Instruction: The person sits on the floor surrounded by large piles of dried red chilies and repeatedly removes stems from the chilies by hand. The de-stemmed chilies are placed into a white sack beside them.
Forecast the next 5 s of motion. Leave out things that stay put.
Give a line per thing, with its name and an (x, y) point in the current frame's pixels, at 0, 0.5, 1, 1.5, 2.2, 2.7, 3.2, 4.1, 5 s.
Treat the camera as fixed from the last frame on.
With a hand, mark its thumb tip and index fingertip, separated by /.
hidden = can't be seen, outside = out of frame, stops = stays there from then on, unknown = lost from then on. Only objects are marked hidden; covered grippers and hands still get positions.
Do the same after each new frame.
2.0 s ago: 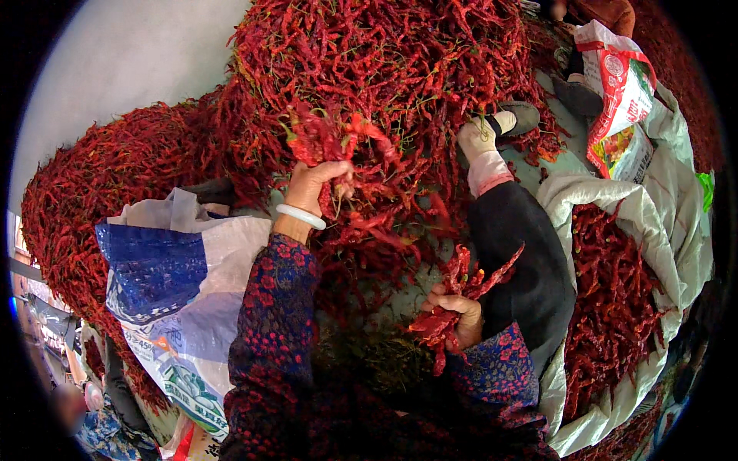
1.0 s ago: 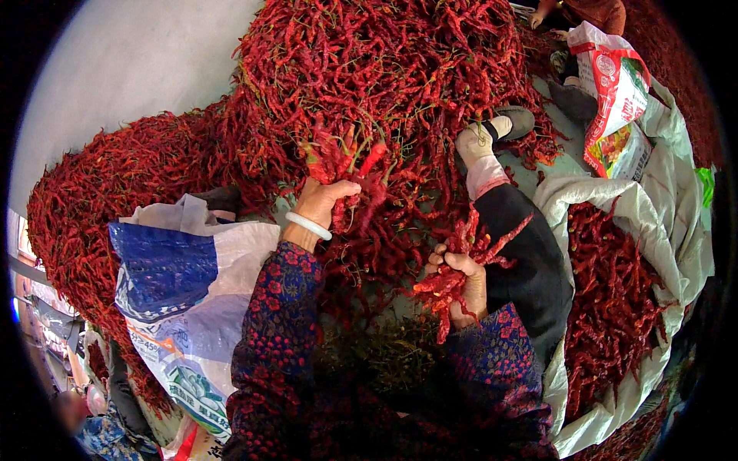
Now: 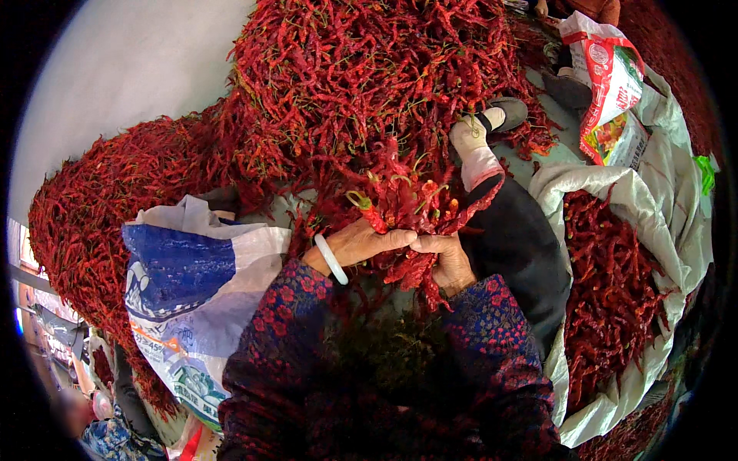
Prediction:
bunch of dried red chilies: (424, 236) (422, 233) (430, 232) (435, 225) (423, 232) (437, 226) (435, 241) (443, 240) (443, 238)
handful of red chilies with stems: (393, 199) (410, 210) hidden hidden hidden hidden hidden hidden hidden
left hand: (416, 234)/(418, 217) (410, 253)/(415, 205) (412, 252)/(427, 232) (384, 236)/(401, 192) (377, 262)/(391, 257) (411, 239)/(402, 230) (411, 237)/(397, 236) (412, 257)/(408, 245) (403, 257)/(401, 251)
right hand: (417, 245)/(414, 205) (412, 249)/(412, 217) (419, 245)/(422, 218) (432, 233)/(430, 214) (426, 243)/(410, 224) (433, 233)/(424, 222) (429, 238)/(420, 226) (437, 234)/(434, 230) (428, 237)/(427, 231)

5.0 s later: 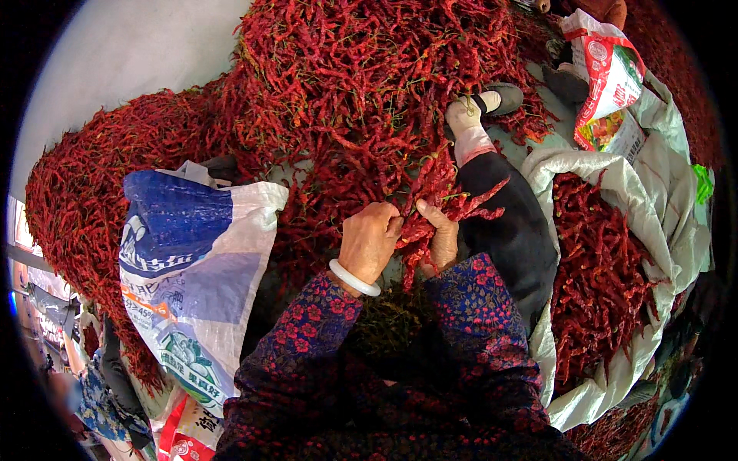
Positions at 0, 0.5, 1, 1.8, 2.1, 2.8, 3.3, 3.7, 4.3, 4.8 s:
bunch of dried red chilies: (435, 207) (450, 204) (441, 205) (425, 208) (421, 211) (420, 214) (424, 212) (426, 212) (422, 215) (422, 217)
left hand: (395, 221)/(394, 215) (384, 203)/(380, 204) (357, 208)/(358, 213) (395, 184)/(396, 179) (399, 202)/(396, 205) (398, 199)/(396, 200) (397, 205)/(401, 195) (406, 191)/(404, 196) (391, 191)/(397, 185) (391, 205)/(392, 195)
right hand: (421, 204)/(420, 200) (438, 202)/(441, 190) (439, 200)/(424, 193) (419, 213)/(411, 200) (416, 217)/(403, 205) (404, 228)/(403, 208) (411, 221)/(404, 211) (417, 216)/(415, 204) (406, 227)/(404, 218) (405, 232)/(403, 228)

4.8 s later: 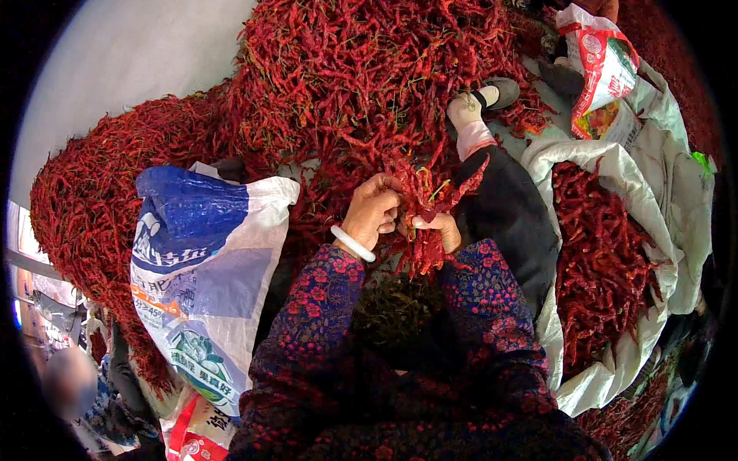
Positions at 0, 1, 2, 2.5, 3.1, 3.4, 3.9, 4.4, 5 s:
bunch of dried red chilies: (426, 209) (436, 217) (429, 206) (423, 204) (427, 204) (423, 207) (421, 206) (441, 206) (436, 212)
left hand: (397, 196)/(397, 187) (407, 211)/(417, 195) (407, 230)/(400, 219) (405, 206)/(400, 205) (404, 208)/(404, 202) (403, 219)/(400, 206) (397, 219)/(393, 197) (347, 238)/(349, 233) (406, 245)/(415, 233)
right hand: (410, 223)/(408, 220) (422, 224)/(413, 211) (422, 207)/(414, 203) (417, 206)/(410, 198) (419, 204)/(414, 190) (414, 211)/(413, 193) (412, 210)/(417, 189) (442, 190)/(431, 187) (441, 195)/(427, 191)

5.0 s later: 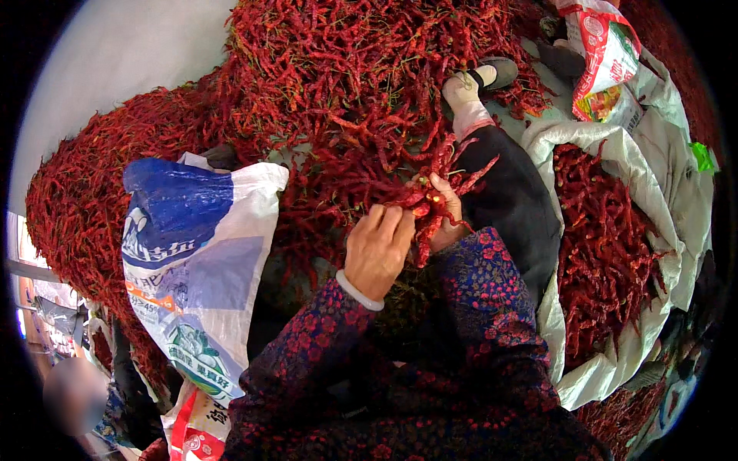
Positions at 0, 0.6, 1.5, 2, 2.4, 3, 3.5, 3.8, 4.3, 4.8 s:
bunch of dried red chilies: (432, 196) (431, 192) (425, 193) (439, 188) (432, 186) (420, 189) (422, 187) (412, 188) (401, 196) (445, 186)
left hand: (401, 231)/(410, 218) (398, 221)/(398, 206) (386, 215)/(381, 203) (338, 239)/(338, 236) (401, 328)/(413, 322) (395, 182)/(394, 181) (403, 183)/(397, 178) (390, 185)/(386, 189) (379, 197)/(378, 201) (411, 182)/(414, 187)
right hand: (437, 178)/(422, 174) (428, 179)/(423, 170) (413, 192)/(416, 176) (446, 173)/(429, 165) (421, 190)/(415, 181) (398, 207)/(402, 171) (399, 206)/(405, 171) (396, 211)/(392, 171) (391, 218)/(395, 186) (421, 213)/(428, 173)

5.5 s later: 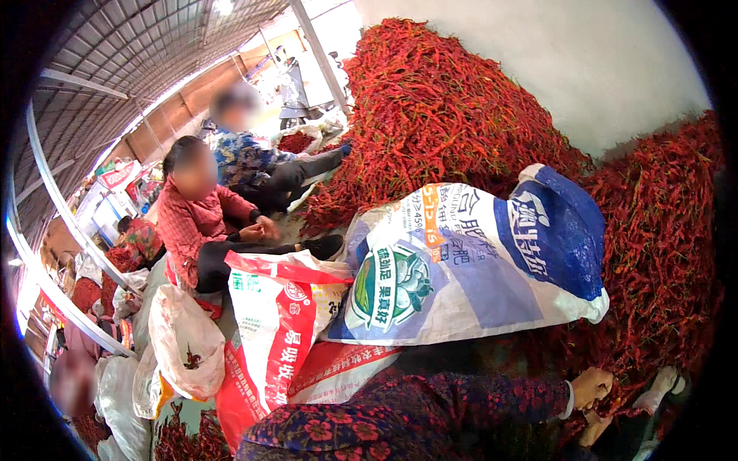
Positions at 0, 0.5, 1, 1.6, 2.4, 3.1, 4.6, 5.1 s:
bunch of dried red chilies: (611, 407) (604, 408) (612, 396) (602, 388) (595, 392) (594, 391) (605, 418) (611, 413)
left hand: (604, 388)/(602, 392) (592, 399)/(588, 400) (498, 449)/(527, 455) (611, 352)/(612, 351) (594, 372)/(602, 365) (570, 354)/(572, 350) (610, 386)/(614, 382) (562, 391)/(567, 391)
right hand: (597, 386)/(618, 369) (599, 384)/(619, 368) (603, 402)/(625, 385) (584, 401)/(611, 369) (577, 401)/(597, 369) (579, 401)/(612, 366) (608, 426)/(608, 398) (614, 416)/(622, 392)

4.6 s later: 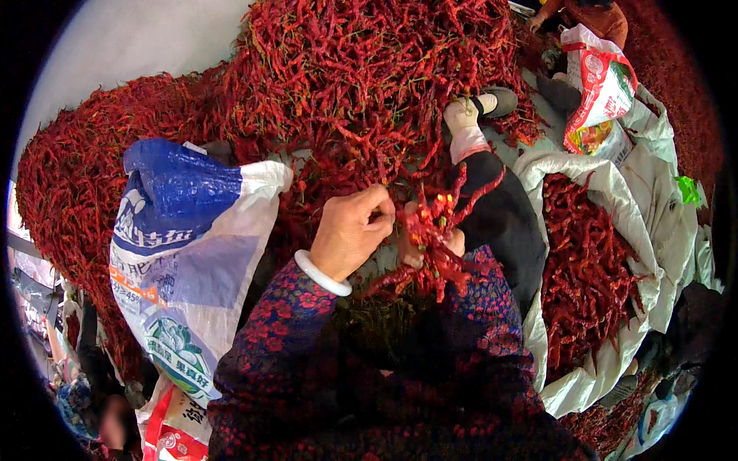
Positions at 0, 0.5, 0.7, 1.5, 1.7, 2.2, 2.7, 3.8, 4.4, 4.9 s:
bunch of dried red chilies: (434, 236) (442, 215) (432, 213) (438, 212) (441, 213) (422, 217) (419, 219) (400, 227) (422, 224) (419, 214)
left hand: (390, 217)/(389, 211) (360, 266)/(363, 262) (368, 297)/(370, 289) (414, 232)/(411, 220) (415, 231)/(412, 220) (395, 238)/(390, 228) (394, 238)/(388, 233) (375, 243)/(372, 237) (367, 222)/(370, 226) (338, 212)/(340, 216)
right hand: (450, 237)/(411, 220) (449, 214)/(428, 191) (440, 213)/(419, 192) (434, 220)/(411, 202) (438, 223)/(416, 202) (433, 227)/(397, 209) (412, 238)/(397, 201) (390, 245)/(385, 201) (415, 241)/(402, 205) (423, 213)/(403, 209)

